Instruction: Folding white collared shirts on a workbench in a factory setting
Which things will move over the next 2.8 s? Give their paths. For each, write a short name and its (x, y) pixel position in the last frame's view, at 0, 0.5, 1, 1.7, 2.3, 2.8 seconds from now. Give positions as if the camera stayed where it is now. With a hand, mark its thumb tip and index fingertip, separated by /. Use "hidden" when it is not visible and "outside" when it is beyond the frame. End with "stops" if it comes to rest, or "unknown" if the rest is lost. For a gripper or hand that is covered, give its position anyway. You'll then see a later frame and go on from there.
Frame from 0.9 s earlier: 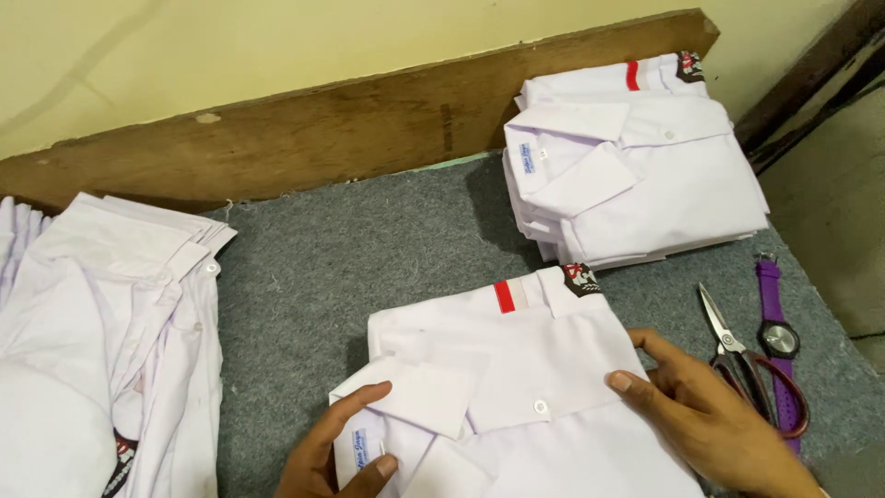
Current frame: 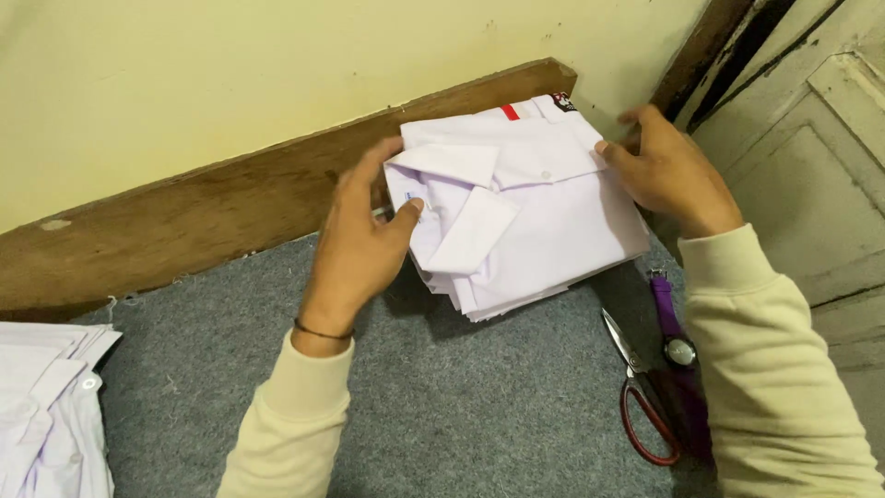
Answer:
left hand: (418, 201)/(407, 139) (513, 179)/(488, 149) (502, 185)/(484, 153) (504, 185)/(490, 155) (613, 281)/(623, 188) (586, 234)/(590, 182)
right hand: (594, 145)/(610, 126) (510, 159)/(505, 138) (508, 164)/(503, 142) (545, 146)/(536, 125) (641, 213)/(631, 204) (636, 220)/(615, 224)

